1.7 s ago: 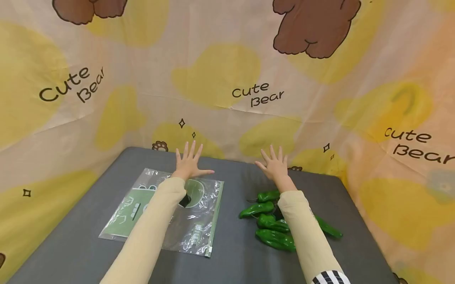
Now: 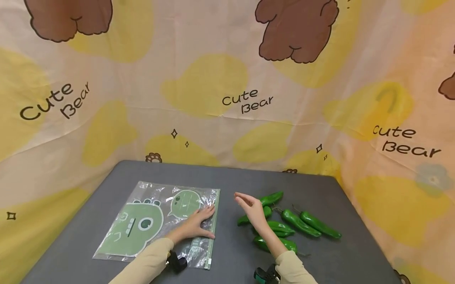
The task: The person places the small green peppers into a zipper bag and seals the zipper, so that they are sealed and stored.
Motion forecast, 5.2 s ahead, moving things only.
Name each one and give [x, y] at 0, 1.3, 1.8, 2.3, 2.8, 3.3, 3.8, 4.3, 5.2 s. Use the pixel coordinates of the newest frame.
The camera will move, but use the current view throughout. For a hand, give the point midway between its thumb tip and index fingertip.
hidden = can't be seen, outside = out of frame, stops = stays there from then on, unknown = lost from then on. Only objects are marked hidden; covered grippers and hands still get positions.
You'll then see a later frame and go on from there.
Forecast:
left hand: [212, 223] [212, 223] [211, 223] [210, 220] [206, 217] [194, 211] [184, 208] [184, 207] [191, 210]
right hand: [234, 196] [215, 220] [211, 223] [210, 228] [210, 229] [209, 230] [213, 232] [214, 230] [221, 224]

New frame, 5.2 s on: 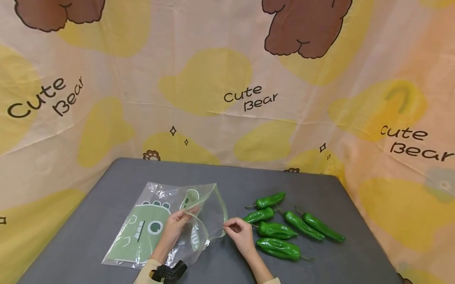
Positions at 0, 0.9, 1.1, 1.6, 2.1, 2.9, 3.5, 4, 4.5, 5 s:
green pepper: [276, 230] [276, 230] [276, 230] [276, 230] [276, 230] [272, 229] [271, 229] [271, 226] [271, 217] [269, 216]
right hand: [222, 227] [225, 222] [229, 220] [251, 213] [262, 212] [262, 226] [261, 229] [262, 225] [265, 217] [263, 217]

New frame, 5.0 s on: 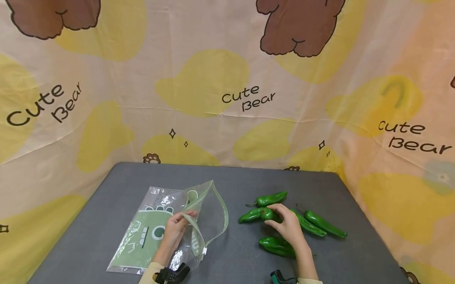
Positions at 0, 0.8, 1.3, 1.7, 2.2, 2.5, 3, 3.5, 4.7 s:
green pepper: [270, 215] [267, 217] [264, 217] [263, 217] [258, 214] [254, 213] [241, 216] [231, 222] [219, 229]
right hand: [264, 216] [268, 216] [267, 218] [268, 217] [267, 214] [265, 212] [254, 215] [241, 220] [227, 224]

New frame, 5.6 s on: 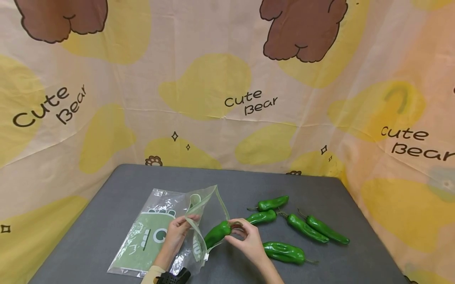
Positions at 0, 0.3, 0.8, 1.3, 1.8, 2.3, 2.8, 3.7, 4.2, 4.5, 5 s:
green pepper: [217, 234] [217, 234] [214, 236] [210, 238] [209, 242] [199, 245] stops
right hand: [224, 230] [224, 231] [223, 232] [222, 229] [222, 228] [221, 230] [214, 233] [220, 231] [253, 218] [264, 219] [265, 230]

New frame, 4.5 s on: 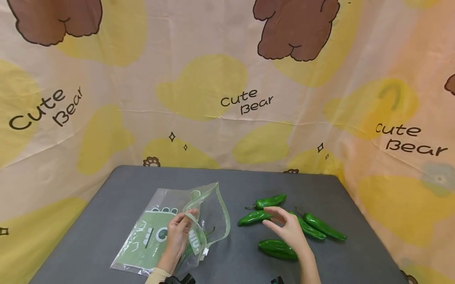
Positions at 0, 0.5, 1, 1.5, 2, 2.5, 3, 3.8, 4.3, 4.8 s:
green pepper: [279, 249] [279, 249] [279, 249] [280, 249] [277, 247] [277, 236] [276, 223] [272, 222] [264, 224] [261, 222]
right hand: [261, 217] [262, 228] [269, 237] [274, 245] [272, 246] [271, 235] [275, 223] [271, 224] [266, 225] [263, 223]

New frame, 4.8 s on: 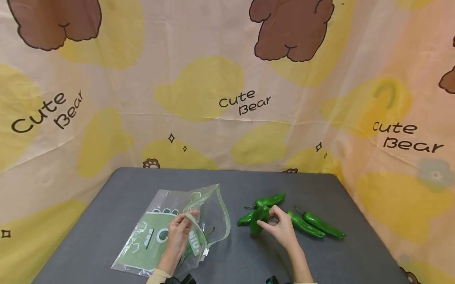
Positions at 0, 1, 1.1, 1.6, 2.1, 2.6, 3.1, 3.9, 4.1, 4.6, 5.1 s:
green pepper: [259, 220] [262, 212] [260, 213] [246, 216] [233, 221] [229, 222] [225, 221] [219, 223] [216, 225] [210, 226] [208, 227]
right hand: [262, 222] [264, 213] [263, 212] [249, 215] [235, 220] [232, 221] [233, 220] [233, 220] [231, 221] [225, 224] [223, 225]

